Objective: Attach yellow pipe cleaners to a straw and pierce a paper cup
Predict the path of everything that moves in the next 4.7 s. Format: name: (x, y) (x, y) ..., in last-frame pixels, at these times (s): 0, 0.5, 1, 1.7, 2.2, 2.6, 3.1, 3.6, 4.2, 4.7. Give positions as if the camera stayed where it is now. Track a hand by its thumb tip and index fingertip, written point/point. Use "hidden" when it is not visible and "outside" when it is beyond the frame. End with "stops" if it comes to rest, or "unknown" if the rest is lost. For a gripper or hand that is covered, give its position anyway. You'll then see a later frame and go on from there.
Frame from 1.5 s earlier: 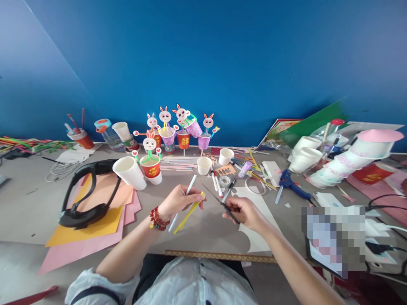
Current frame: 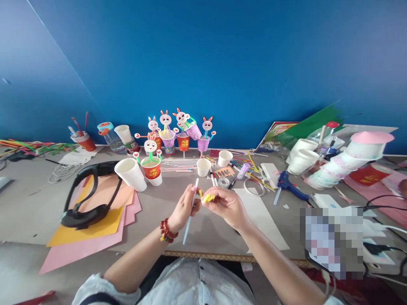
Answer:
pale blue straw: (191, 211) (193, 201) (192, 200) (195, 197) (193, 217) (191, 216) (195, 226) stops
yellow pipe cleaners: (206, 198) (195, 204) (194, 206) (195, 198) (196, 201) (194, 201) (197, 206) stops
left hand: (196, 186)/(201, 195) (200, 192)/(205, 196) (199, 192)/(207, 193) (200, 192)/(202, 199) (203, 189)/(203, 195) (201, 188)/(203, 194) (204, 191)/(205, 200) (202, 191)/(205, 205) stops
right hand: (204, 204)/(204, 204) (192, 200)/(198, 200) (195, 201)/(194, 204) (200, 201)/(203, 203) (201, 185)/(198, 180) (201, 185)/(198, 181) (202, 186)/(198, 184) (200, 188)/(200, 189) (200, 189)/(199, 187) (200, 189)/(198, 184)

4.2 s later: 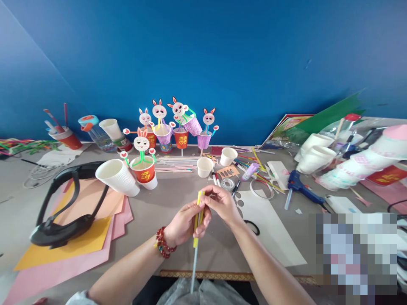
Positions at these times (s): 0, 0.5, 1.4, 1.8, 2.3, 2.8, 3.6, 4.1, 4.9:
pale blue straw: (196, 244) (196, 247) (197, 242) (194, 244) (197, 245) (193, 245) (192, 235) (187, 252) (189, 233)
yellow pipe cleaners: (198, 219) (198, 219) (199, 221) (198, 221) (200, 221) (195, 216) (190, 208) (187, 215) (192, 216)
roll of clear tape: (228, 184) (228, 184) (228, 184) (228, 184) (228, 184) (228, 183) (228, 181) (214, 201) (217, 220)
left hand: (206, 201)/(206, 215) (204, 201)/(206, 215) (206, 203)/(208, 215) (205, 201)/(210, 208) (207, 203)/(211, 213) (202, 199)/(201, 208) (194, 191)/(196, 200) (193, 193)/(196, 206) (197, 219)/(201, 234)
right hand: (201, 196)/(200, 194) (201, 196)/(198, 190) (201, 196)/(199, 199) (201, 195)/(198, 199) (201, 194)/(200, 198) (225, 179)/(222, 175) (236, 183)/(232, 183) (226, 199)/(222, 200) (225, 217)/(217, 219)

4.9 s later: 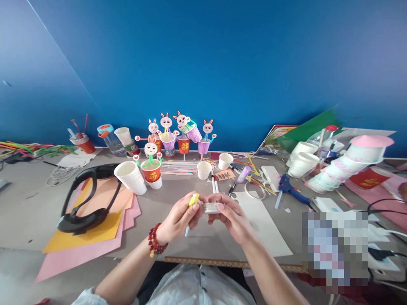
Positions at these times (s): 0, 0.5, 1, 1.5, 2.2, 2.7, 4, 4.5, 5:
pale blue straw: (190, 216) (189, 227) (189, 229) (180, 219) (182, 199) (185, 197) (178, 189) (190, 201) (192, 203)
yellow pipe cleaners: (193, 204) (189, 208) (189, 211) (182, 197) (183, 194) (187, 193) (180, 186) (192, 198) (194, 201)
roll of clear tape: (212, 208) (209, 205) (208, 206) (204, 211) (195, 216) (196, 217) (203, 206) stops
left hand: (196, 205)/(199, 218) (192, 199)/(197, 211) (191, 202)/(196, 215) (187, 197)/(194, 203) (187, 195)/(193, 202) (190, 196)/(194, 203) (183, 191)/(186, 196) (194, 203)/(196, 204) (197, 205)/(194, 207)
right hand: (218, 204)/(212, 207) (220, 195)/(207, 203) (217, 206)/(209, 203) (210, 219)/(205, 210) (199, 230)/(198, 212) (200, 233)/(204, 225) (202, 215)/(204, 211) stops

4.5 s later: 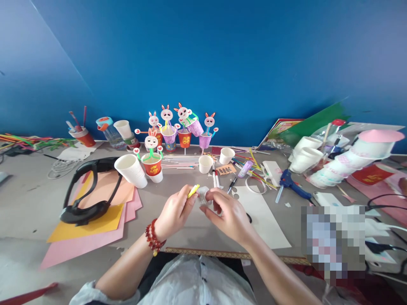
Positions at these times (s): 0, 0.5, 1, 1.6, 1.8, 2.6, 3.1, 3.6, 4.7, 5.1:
pale blue straw: (191, 194) (193, 196) (180, 219) (183, 222) (185, 224) (192, 231) stops
yellow pipe cleaners: (193, 191) (195, 195) (187, 198) (187, 206) (189, 208) (199, 218) (199, 218) (199, 216) (194, 214) (193, 214)
roll of clear tape: (204, 196) (204, 199) (204, 200) (216, 199) (219, 199) (207, 184) (205, 183) (206, 183) (221, 193) (219, 193)
left hand: (195, 196)/(197, 198) (198, 198)/(195, 200) (195, 200)/(192, 206) (193, 195)/(197, 205) (196, 197)/(196, 208) (209, 209)/(221, 217) (209, 207)/(217, 220) (208, 204)/(208, 219) (200, 199)/(203, 211) (200, 199)/(203, 212)
right hand: (204, 206)/(208, 204) (203, 207)/(206, 204) (203, 205)/(205, 200) (212, 199)/(212, 205) (213, 198)/(213, 204) (196, 183)/(195, 185) (192, 185)/(193, 187) (193, 183)/(193, 185) (207, 193)/(210, 197) (203, 195)/(208, 198)

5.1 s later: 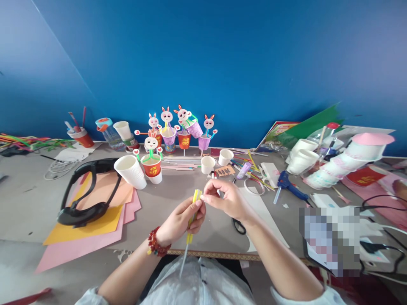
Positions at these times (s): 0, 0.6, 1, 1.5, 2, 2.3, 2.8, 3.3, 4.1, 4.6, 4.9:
pale blue straw: (190, 232) (189, 220) (191, 219) (192, 209) (190, 207) (188, 216) (187, 223) (188, 226) stops
yellow pipe cleaners: (193, 214) (189, 204) (192, 204) (194, 198) (191, 200) (190, 199) (188, 206) (193, 209) stops
roll of clear tape: (219, 194) (220, 195) (220, 196) (221, 199) (223, 200) (224, 201) (226, 200) (218, 195) (212, 196) stops
left hand: (200, 200)/(203, 212) (193, 193)/(199, 202) (198, 194)/(202, 202) (200, 199)/(200, 207) (195, 201)/(195, 211) (195, 197)/(198, 206) (194, 192)/(200, 199) (202, 198)/(199, 210) stops
right hand: (203, 196)/(207, 199) (206, 197)/(209, 202) (208, 199)/(211, 205) (207, 200)/(211, 204) (205, 203)/(204, 197) (206, 199)/(207, 203) (210, 202)/(209, 207) (202, 197)/(202, 201) (201, 194)/(203, 198) (200, 194)/(202, 191) (199, 195)/(202, 191)

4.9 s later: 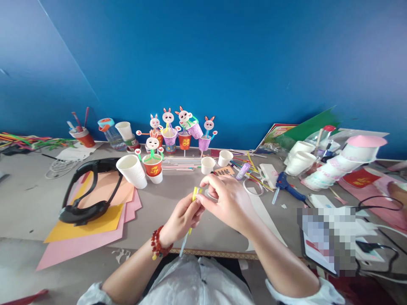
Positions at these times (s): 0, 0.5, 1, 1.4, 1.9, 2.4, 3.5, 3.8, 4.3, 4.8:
pale blue straw: (190, 223) (188, 224) (188, 223) (188, 226) (189, 225) (189, 225) (195, 217) (184, 212) (191, 230) (192, 233)
yellow pipe cleaners: (193, 208) (193, 210) (193, 209) (194, 212) (201, 209) (195, 209) (207, 210) (209, 209) (201, 214) (200, 216)
roll of clear tape: (211, 192) (212, 195) (213, 195) (217, 199) (216, 202) (213, 207) (206, 194) (206, 192) (219, 200) (217, 196)
left hand: (201, 196)/(198, 210) (203, 202)/(203, 215) (200, 200)/(203, 217) (202, 201)/(206, 217) (207, 206)/(208, 222) (199, 200)/(203, 215) (208, 214)/(210, 223) (206, 213)/(207, 214) (209, 208)/(210, 227) (212, 209)/(213, 217)
right hand: (200, 194)/(203, 190) (204, 196)/(202, 195) (203, 197)/(203, 195) (205, 197)/(205, 201) (208, 202)/(208, 205) (212, 204)/(214, 202) (203, 196)/(209, 201) (203, 195)/(210, 198) (212, 204)/(212, 203) (208, 197)/(215, 202)

